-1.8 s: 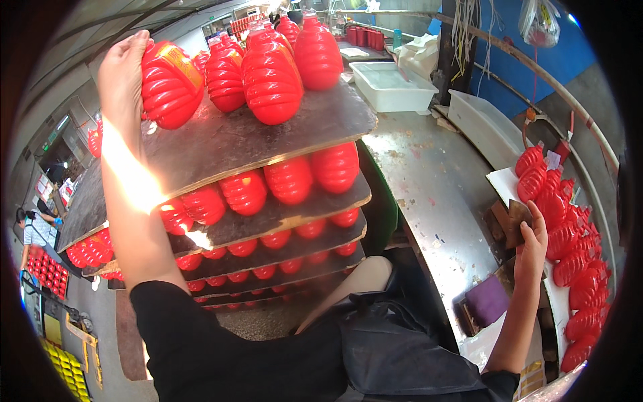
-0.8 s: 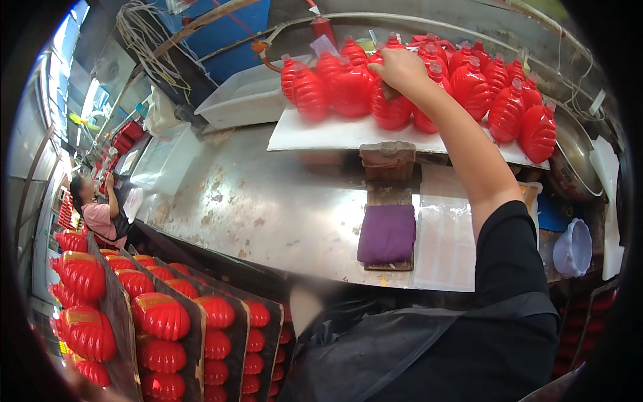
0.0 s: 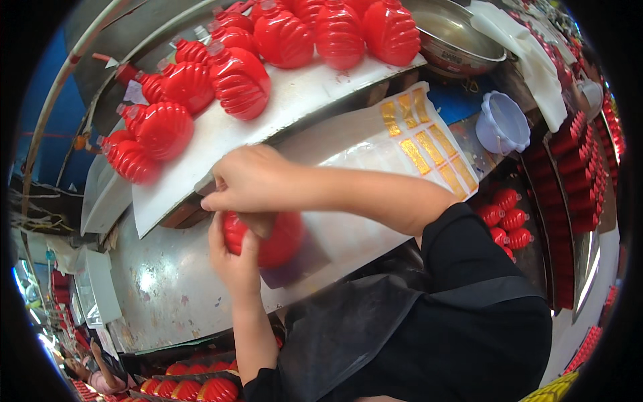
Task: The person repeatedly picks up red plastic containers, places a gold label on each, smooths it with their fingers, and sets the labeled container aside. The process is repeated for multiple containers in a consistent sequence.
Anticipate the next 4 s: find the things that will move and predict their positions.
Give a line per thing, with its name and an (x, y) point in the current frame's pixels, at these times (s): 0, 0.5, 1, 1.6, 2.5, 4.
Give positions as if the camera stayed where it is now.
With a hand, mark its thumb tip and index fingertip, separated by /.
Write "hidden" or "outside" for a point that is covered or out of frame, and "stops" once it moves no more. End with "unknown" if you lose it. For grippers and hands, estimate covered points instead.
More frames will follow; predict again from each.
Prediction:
red ribbed plastic bottle: (265, 233) (254, 213) (255, 212) (255, 211) (244, 221) (248, 218)
flat brown scraper: (258, 221) (436, 216) (423, 217) (400, 218) (298, 238) (318, 235)
gold label with characters: (415, 156) (413, 158) (408, 187) (330, 210) (203, 236) (218, 236)
left hand: (252, 226)/(217, 202) (243, 218)/(214, 200) (240, 218)/(219, 197) (261, 223)/(223, 200) (245, 216)/(225, 189) (249, 226)/(219, 197)
right hand: (215, 203)/(234, 191) (429, 183)/(425, 176) (420, 221)/(420, 195) (363, 188)/(368, 200) (269, 217)/(252, 198) (268, 214)/(252, 168)

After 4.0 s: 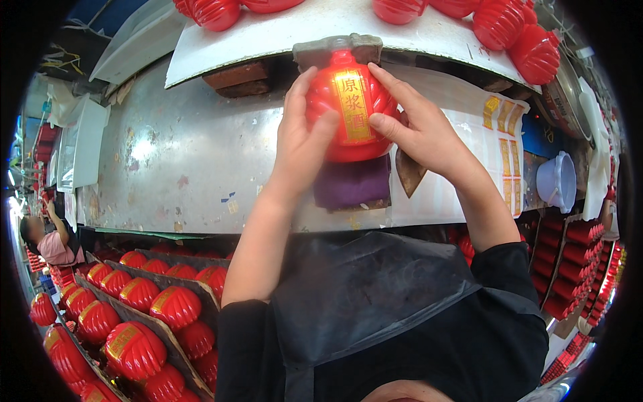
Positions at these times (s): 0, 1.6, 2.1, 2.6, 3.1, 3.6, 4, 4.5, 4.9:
flat brown scraper: (410, 171) (403, 176) (402, 175) (403, 149) (406, 147) (384, 67) (354, 154) (375, 159) (368, 61)
left hand: (344, 121)/(315, 72) (345, 116)/(319, 76) (348, 119)/(318, 76) (358, 125)/(340, 69) (360, 126)/(335, 67) (358, 127)/(330, 63) (333, 112)/(311, 75) (340, 125)/(313, 84) (338, 133)/(305, 83)
right hand: (369, 120)/(371, 65) (368, 124)/(373, 67) (366, 127)/(374, 67) (372, 103)/(355, 71) (371, 110)/(350, 73) (375, 57)/(365, 47) (370, 166)/(359, 164) (388, 176)/(380, 172) (368, 67)/(363, 46)

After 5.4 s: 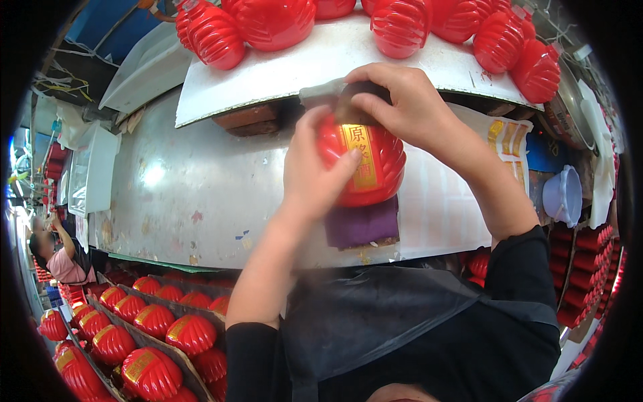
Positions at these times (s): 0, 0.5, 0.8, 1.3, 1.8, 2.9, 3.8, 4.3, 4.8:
red ribbed plastic bottle: (360, 156) (359, 153) (357, 160) (365, 174) (356, 165) (278, 289) outside hidden hidden
flat brown scraper: (360, 104) (371, 193) (387, 176) (374, 128) (356, 200) (304, 234) (289, 159) (348, 180) (429, 215)
gold label with characters: (359, 155) (357, 149) (356, 154) (365, 181) (349, 160) (295, 268) (79, 383) hidden hidden
left hand: (355, 153)/(320, 110) (346, 113)/(336, 108) (332, 115)/(332, 109) (362, 157)/(327, 106) (329, 110)/(327, 100) (233, 254)/(217, 249) unknown
right hand: (361, 93)/(353, 75) (383, 203)/(375, 204) (386, 172)/(386, 151) (375, 127)/(367, 102) (376, 196)/(368, 192) (297, 215)/(277, 193) (287, 153)/(261, 124) (341, 162)/(322, 155) (398, 177)/(389, 189)

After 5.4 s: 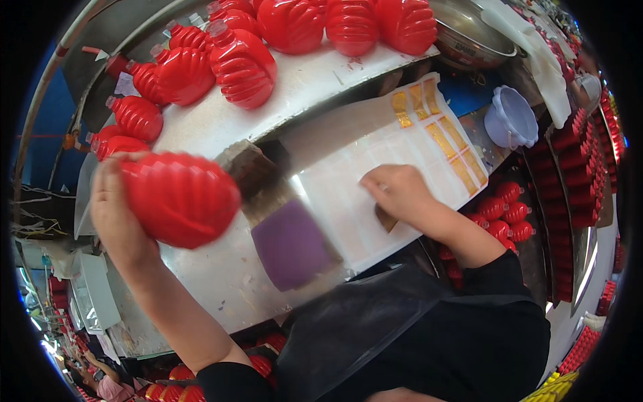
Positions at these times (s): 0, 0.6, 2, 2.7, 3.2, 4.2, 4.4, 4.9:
red ribbed plastic bottle: (181, 199) (260, 213) (274, 207) (273, 213) (273, 207) (268, 207) stops
flat brown scraper: (387, 216) (428, 212) hidden (309, 231) (331, 239) (329, 253) (338, 237) (328, 251)
gold label with characters: (401, 109) (403, 147) (245, 210) (257, 220) (257, 216) stops
left hand: (113, 162)/(132, 154) (254, 218)/(217, 195) (257, 207)/(222, 186) (275, 229)/(237, 192) (271, 235)/(222, 197) (267, 232)/(221, 197) (256, 232)/(219, 199) (246, 236)/(223, 204)
right hand: (366, 184)/(368, 181) (422, 181)/(412, 163) (289, 236)/(263, 228) (273, 207)/(248, 188) (290, 225)/(263, 177) (279, 229)/(260, 167) (287, 213)/(264, 165) (277, 226)/(267, 166)

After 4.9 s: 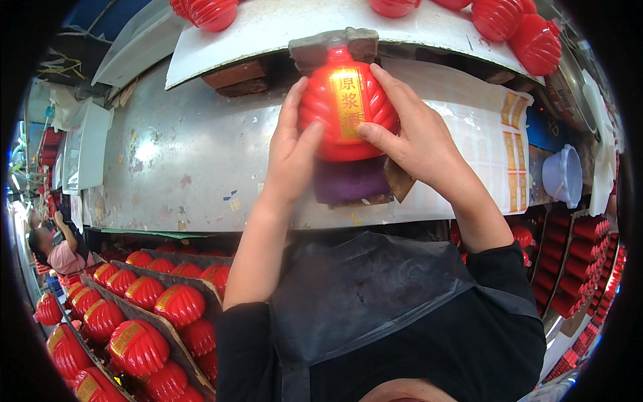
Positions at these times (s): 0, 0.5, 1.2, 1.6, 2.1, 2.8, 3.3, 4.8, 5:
red ribbed plastic bottle: (348, 110) (348, 110) (348, 111) (349, 110) (350, 111) (353, 116) (349, 105) (354, 116) (358, 126)
flat brown scraper: (399, 181) (404, 178) (403, 181) (406, 159) (404, 157) (358, 84) (340, 150) (364, 51) (357, 68)
gold label with characters: (349, 105) (349, 104) (349, 106) (350, 104) (351, 107) (354, 124) (349, 101) (354, 116) (358, 133)
left hand: (319, 123)/(305, 80) (322, 122)/(303, 79) (342, 132)/(312, 80) (348, 124)/(326, 63) (352, 127)/(336, 69) (352, 129)/(331, 68) (329, 107)/(315, 72) (361, 96)/(326, 46) (367, 115)/(330, 49)
right hand: (363, 127)/(378, 68) (367, 122)/(378, 69) (365, 130)/(379, 70) (373, 109)/(364, 64) (366, 115)/(354, 70) (362, 79)/(347, 56) (368, 159)/(361, 153) (356, 51)/(350, 29) (356, 65)/(346, 42)

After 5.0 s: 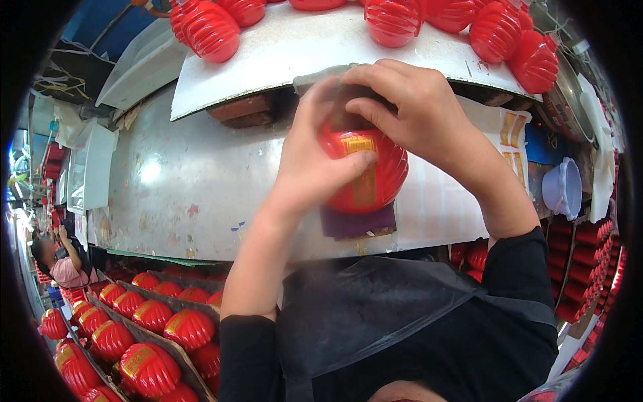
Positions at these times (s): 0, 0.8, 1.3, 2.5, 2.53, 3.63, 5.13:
red ribbed plastic bottle: (362, 164) (351, 152) (354, 142) (350, 149) (349, 148) (360, 164) (339, 164)
flat brown scraper: (360, 109) (382, 147) (374, 179) (330, 125) (327, 151) (361, 108) (363, 125)
gold label with characters: (362, 171) (351, 148) (353, 137) (358, 161) (353, 133) (363, 172) (350, 161)
left hand: (370, 154)/(333, 85) (312, 109)/(321, 103) (350, 167)/(312, 123) (362, 170)/(304, 121) (362, 170)/(303, 120) (365, 135)/(344, 94) (294, 124)/(277, 122)
right hand: (359, 105)/(349, 83) (384, 169)/(377, 168) (394, 192)/(392, 191) (350, 139)/(334, 130) (348, 160)/(331, 156) (379, 115)/(368, 92) (367, 116)/(363, 90)

